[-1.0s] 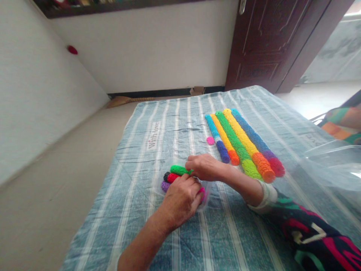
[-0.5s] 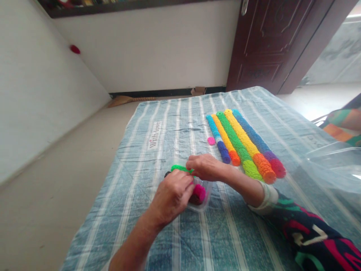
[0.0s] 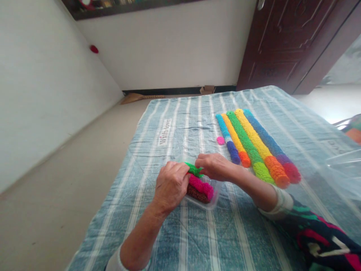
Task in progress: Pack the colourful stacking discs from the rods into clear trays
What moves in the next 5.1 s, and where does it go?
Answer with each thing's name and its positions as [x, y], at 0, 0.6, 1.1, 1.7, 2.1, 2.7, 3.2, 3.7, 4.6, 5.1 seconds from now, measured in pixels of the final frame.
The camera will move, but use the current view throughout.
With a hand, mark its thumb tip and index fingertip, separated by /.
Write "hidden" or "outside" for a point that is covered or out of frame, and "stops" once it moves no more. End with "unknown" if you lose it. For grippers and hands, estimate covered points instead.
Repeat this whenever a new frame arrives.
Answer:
stack of bright green discs: [193, 169] [196, 170] [199, 172] [200, 171] stops
small pink disc stack: [221, 141] [221, 141] [221, 141] [221, 141] [221, 141] [221, 141] [220, 140] [219, 140] [206, 176] hidden
left hand: [187, 173]/[189, 173] [197, 172]/[194, 173] [195, 172]/[194, 173] [196, 171]/[196, 174] [196, 171]/[196, 173] [198, 172]/[196, 173] [198, 172]/[196, 171] [198, 172]/[197, 171] stops
right hand: [202, 171]/[202, 171] [200, 170]/[202, 172] [213, 147]/[213, 148] [206, 178]/[207, 176] [206, 177]/[204, 176] [201, 170]/[202, 170] [212, 145]/[212, 147] [222, 139]/[218, 139] [211, 171]/[208, 179] [208, 173]/[209, 180]

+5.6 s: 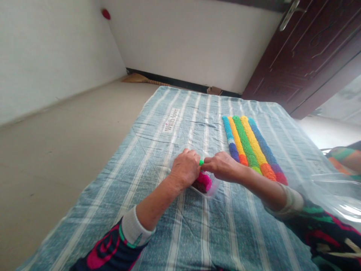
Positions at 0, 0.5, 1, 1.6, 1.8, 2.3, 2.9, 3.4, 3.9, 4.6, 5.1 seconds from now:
left hand: [199, 164]/[197, 167] [186, 162]/[190, 166] [187, 162]/[192, 166] [186, 160]/[190, 164] [185, 157]/[191, 160] [184, 159]/[187, 164] [188, 159]/[186, 163] [189, 162]/[190, 167] [191, 163]/[192, 168] [194, 165]/[194, 170] [197, 167]/[196, 170]

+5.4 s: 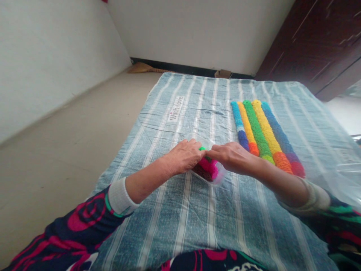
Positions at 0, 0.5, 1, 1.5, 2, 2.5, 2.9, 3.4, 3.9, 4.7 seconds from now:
clear plastic tray: [203, 165] [203, 165] [203, 165] [203, 165] [206, 165] [204, 166] [199, 168] [192, 167] [194, 166] [196, 160]
stack of bright green discs: [203, 150] [205, 154] [206, 155] [206, 156] [208, 157] [198, 158] stops
left hand: [201, 156]/[201, 157] [201, 157]/[205, 155] [201, 158]/[204, 157] [202, 158]/[203, 157] [204, 156]/[203, 158] [199, 163]/[204, 164] [193, 167]/[198, 168] [183, 160]/[189, 155] [179, 153]/[177, 147] [173, 150]/[174, 143]
right hand: [215, 155]/[210, 159] [219, 156]/[208, 158] [218, 155]/[210, 158] [217, 155]/[207, 155] [220, 153]/[215, 153] [224, 161]/[219, 162] [217, 164]/[214, 163] [215, 169]/[211, 171] [209, 175]/[209, 181] [243, 171]/[238, 173]

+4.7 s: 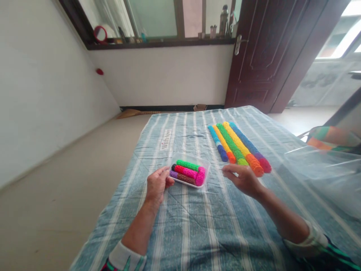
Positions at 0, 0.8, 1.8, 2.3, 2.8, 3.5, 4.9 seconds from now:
clear plastic tray: [188, 172] [179, 166] [177, 156] [175, 154] [175, 151] [182, 155] [262, 129]
left hand: [170, 171]/[170, 167] [162, 161]/[161, 160] [161, 152]/[160, 153] [160, 152]/[158, 152] [161, 151]/[159, 150] [169, 157]/[168, 154] [257, 129]/[253, 131]
right hand: [225, 173]/[222, 176] [218, 191]/[214, 193] [217, 190]/[213, 190] [217, 190]/[212, 190] [215, 186]/[210, 186] [190, 165]/[189, 166] [278, 133]/[275, 134]

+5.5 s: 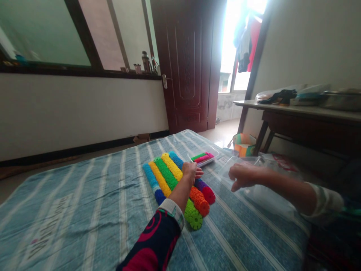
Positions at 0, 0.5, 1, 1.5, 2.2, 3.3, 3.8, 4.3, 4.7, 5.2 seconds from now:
clear plastic tray: [248, 166] [245, 160] [152, 222] outside outside outside outside stops
stack of dark blue discs: [161, 199] [161, 199] [161, 199] [161, 199] [161, 199] [161, 199] [161, 199] [161, 199] [161, 199] [163, 215]
left hand: [199, 162]/[199, 164] [190, 191]/[188, 195] [130, 250]/[128, 240] outside outside outside [100, 244]/[94, 255] [147, 213]/[150, 217] [151, 209]/[152, 213] [156, 217]/[160, 219]
right hand: [234, 189]/[235, 182] [233, 185]/[236, 185] outside outside outside [165, 259]/outside [173, 217]/[174, 218] stops

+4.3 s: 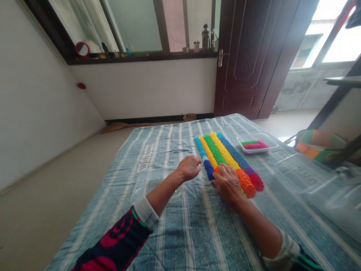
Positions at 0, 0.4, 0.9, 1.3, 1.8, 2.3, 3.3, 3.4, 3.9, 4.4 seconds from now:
clear plastic tray: [158, 184] [158, 184] [158, 184] [158, 184] [158, 184] [158, 184] [158, 184] [158, 184] [154, 192] [177, 184]
stack of dark blue discs: [210, 174] [210, 174] [210, 173] [211, 172] [211, 171] [212, 173] [176, 195] [165, 195] [150, 200] [171, 192]
left hand: [197, 168]/[199, 171] [199, 167]/[200, 170] [203, 173]/[205, 176] [208, 176]/[209, 175] [209, 176]/[209, 174] [210, 178]/[210, 177] [176, 198]/[177, 200] [164, 198]/[163, 198] [143, 193]/[145, 186] [163, 184]/[165, 175]
right hand: [213, 179]/[213, 178] [213, 178]/[213, 179] [214, 178]/[214, 180] [214, 178]/[214, 179] [213, 177]/[216, 180] [215, 178]/[216, 178] [182, 194]/[181, 197] [171, 191]/[170, 193] [156, 197]/[152, 200] [174, 191]/[171, 194]

